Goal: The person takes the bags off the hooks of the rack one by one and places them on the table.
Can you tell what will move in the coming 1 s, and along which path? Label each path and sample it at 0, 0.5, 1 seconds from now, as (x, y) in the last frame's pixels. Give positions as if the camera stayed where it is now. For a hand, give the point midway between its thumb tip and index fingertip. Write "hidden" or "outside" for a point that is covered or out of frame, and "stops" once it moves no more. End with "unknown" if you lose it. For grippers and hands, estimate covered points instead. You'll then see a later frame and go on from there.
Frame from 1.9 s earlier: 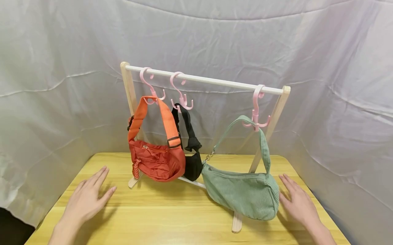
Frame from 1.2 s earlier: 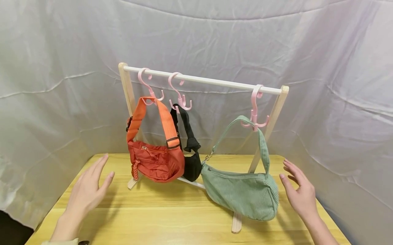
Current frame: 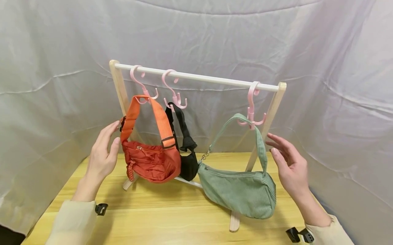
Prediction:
left hand: (120, 131) (119, 117) (122, 107)
right hand: (274, 144) (269, 139) (267, 137)

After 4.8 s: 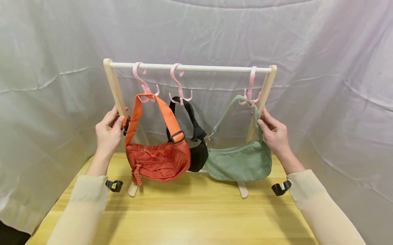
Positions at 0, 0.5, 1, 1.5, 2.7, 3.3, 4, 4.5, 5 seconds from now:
left hand: (123, 109) (123, 109) (123, 110) (122, 112) (119, 119) (121, 114) (123, 104) (127, 98) (129, 91)
right hand: (261, 114) (261, 114) (262, 114) (262, 115) (263, 119) (247, 121) (223, 123) (209, 125) (197, 125)

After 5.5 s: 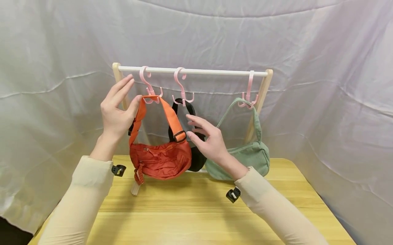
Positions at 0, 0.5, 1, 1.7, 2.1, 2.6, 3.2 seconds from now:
left hand: (138, 87) (142, 84) (145, 80) (147, 76) stops
right hand: (189, 125) (179, 124) (173, 117) (165, 108) (165, 106) (164, 103) (165, 101)

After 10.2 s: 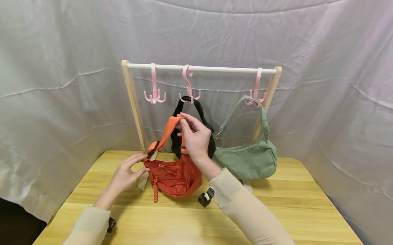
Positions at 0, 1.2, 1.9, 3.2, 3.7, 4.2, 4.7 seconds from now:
red-orange waist bag: (173, 178) (173, 179) (174, 179) (173, 179) (168, 176) (163, 177) (160, 179)
left hand: (150, 163) (145, 163) (141, 158) (137, 150) (127, 148) (122, 147) (120, 151)
right hand: (181, 116) (191, 120) (202, 129) (209, 156) (208, 167) (202, 175) (201, 176)

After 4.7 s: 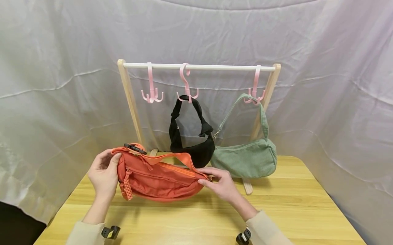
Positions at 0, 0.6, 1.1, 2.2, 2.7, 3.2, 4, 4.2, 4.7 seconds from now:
red-orange waist bag: (159, 179) (152, 185) (141, 191) (120, 198) (115, 197) (115, 197) (115, 201) stops
left hand: (118, 152) (110, 158) (101, 163) (83, 170) (82, 171) (86, 175) (86, 181) (86, 180) (86, 176)
right hand: (200, 176) (194, 178) (180, 181) (160, 185) (155, 183) (154, 183) (153, 184) (153, 183) (156, 181)

